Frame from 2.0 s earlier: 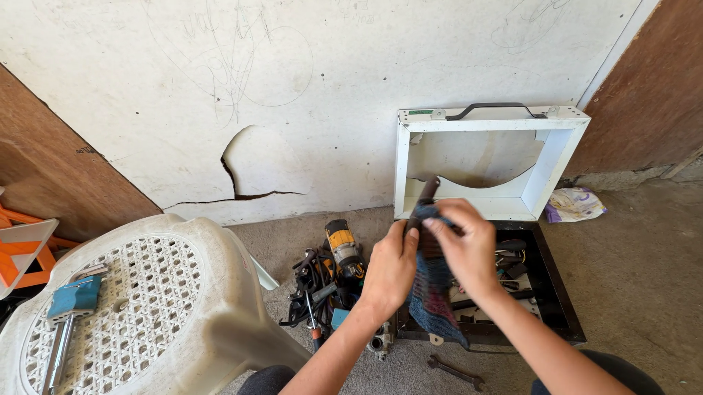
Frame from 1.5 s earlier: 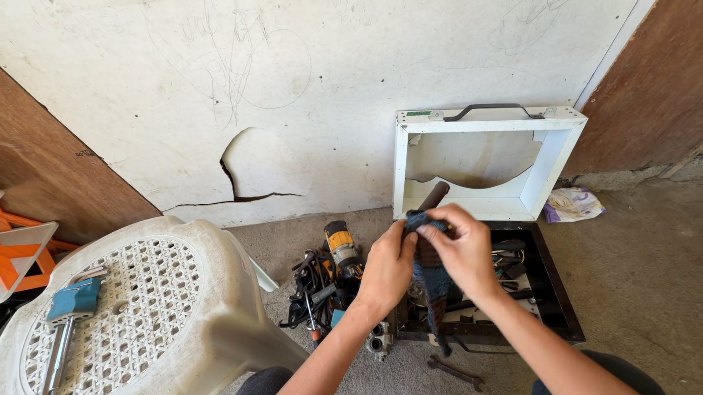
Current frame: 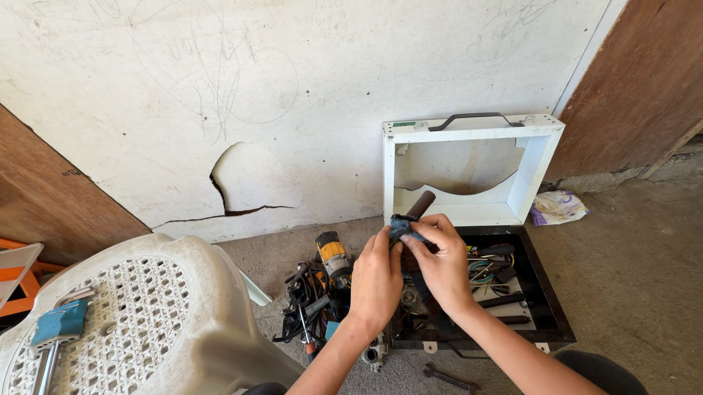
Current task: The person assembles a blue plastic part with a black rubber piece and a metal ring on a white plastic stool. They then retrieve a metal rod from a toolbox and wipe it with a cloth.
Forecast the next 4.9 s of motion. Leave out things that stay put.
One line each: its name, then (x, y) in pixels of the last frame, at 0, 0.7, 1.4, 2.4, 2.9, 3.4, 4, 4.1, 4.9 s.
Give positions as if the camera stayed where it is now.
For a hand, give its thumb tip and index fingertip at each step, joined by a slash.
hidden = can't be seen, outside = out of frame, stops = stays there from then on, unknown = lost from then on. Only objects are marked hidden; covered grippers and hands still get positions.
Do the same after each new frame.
rusty brown metal rod: (413, 215) (419, 225) (418, 214) (417, 225) (424, 218) (429, 231) (412, 226) (394, 221) (412, 231)
blue and red striped knitted cloth: (413, 239) (432, 255) (413, 240) (433, 258) (423, 232) (433, 264) (425, 288) (420, 293) (433, 273)
left hand: (397, 241)/(389, 227) (402, 253)/(398, 230) (401, 240)/(400, 230) (389, 260)/(386, 206) (394, 262)/(405, 223) (404, 264)/(416, 238) (425, 242)/(417, 230) (405, 232)/(406, 231) (398, 239)/(410, 255)
right hand: (405, 238)/(404, 227) (439, 199)/(435, 198) (408, 238)/(408, 224) (439, 201)/(440, 198) (420, 229)/(413, 212) (436, 209)/(435, 232) (433, 214)/(413, 233) (420, 218)/(412, 241) (429, 210)/(426, 199)

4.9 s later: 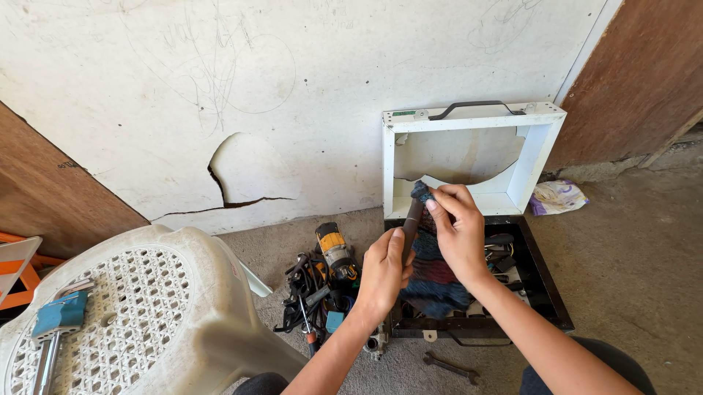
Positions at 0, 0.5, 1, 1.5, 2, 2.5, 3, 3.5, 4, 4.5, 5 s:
rusty brown metal rod: (411, 225) (407, 226) (400, 227) (402, 226) (404, 223) (404, 217) (401, 211) (413, 227) (406, 213) (404, 227) (372, 221)
blue and red striped knitted cloth: (432, 267) (422, 254) (412, 274) (417, 261) (418, 260) (416, 272) (411, 269) (432, 247) (425, 278) (425, 269) (411, 245)
left hand: (397, 233)/(409, 248) (385, 224)/(407, 235) (380, 223)/(402, 238) (379, 224)/(399, 231) (396, 232)/(400, 225) (403, 237)/(395, 215) (397, 239)/(389, 209) (412, 242)/(397, 212) (404, 237)/(394, 220) (380, 248)/(399, 201) (368, 238)/(363, 231)
right hand: (428, 204)/(426, 193) (429, 208)/(428, 199) (415, 232)/(403, 214) (421, 216)/(416, 201) (423, 210)/(422, 193) (414, 232)/(402, 218) (404, 232)/(396, 219) (433, 207)/(434, 189) (410, 222)/(405, 211) (416, 209)/(415, 200) (431, 198)/(424, 192)

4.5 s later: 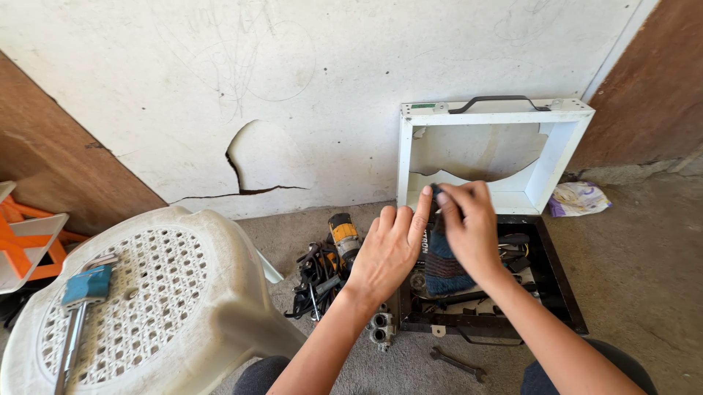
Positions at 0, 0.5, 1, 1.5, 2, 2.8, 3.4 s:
rusty brown metal rod: (425, 214) (390, 208) (370, 256) (370, 260) (366, 269) (358, 284) (358, 284)
blue and red striped knitted cloth: (444, 258) (429, 234) (442, 234) (449, 236) (485, 243) (611, 285) (576, 267)
left hand: (399, 234)/(421, 187) (385, 225)/(380, 217) (380, 264)/(381, 263) (375, 263)/(371, 265) (383, 265)/(360, 264) (456, 267)/(458, 253) (459, 262)/(457, 250)
right hand: (437, 197)/(437, 187) (453, 187)/(445, 181) (459, 190)/(449, 188) (456, 200)/(449, 198) (495, 207)/(488, 203) (591, 250)/(591, 239) (571, 242)/(571, 238)

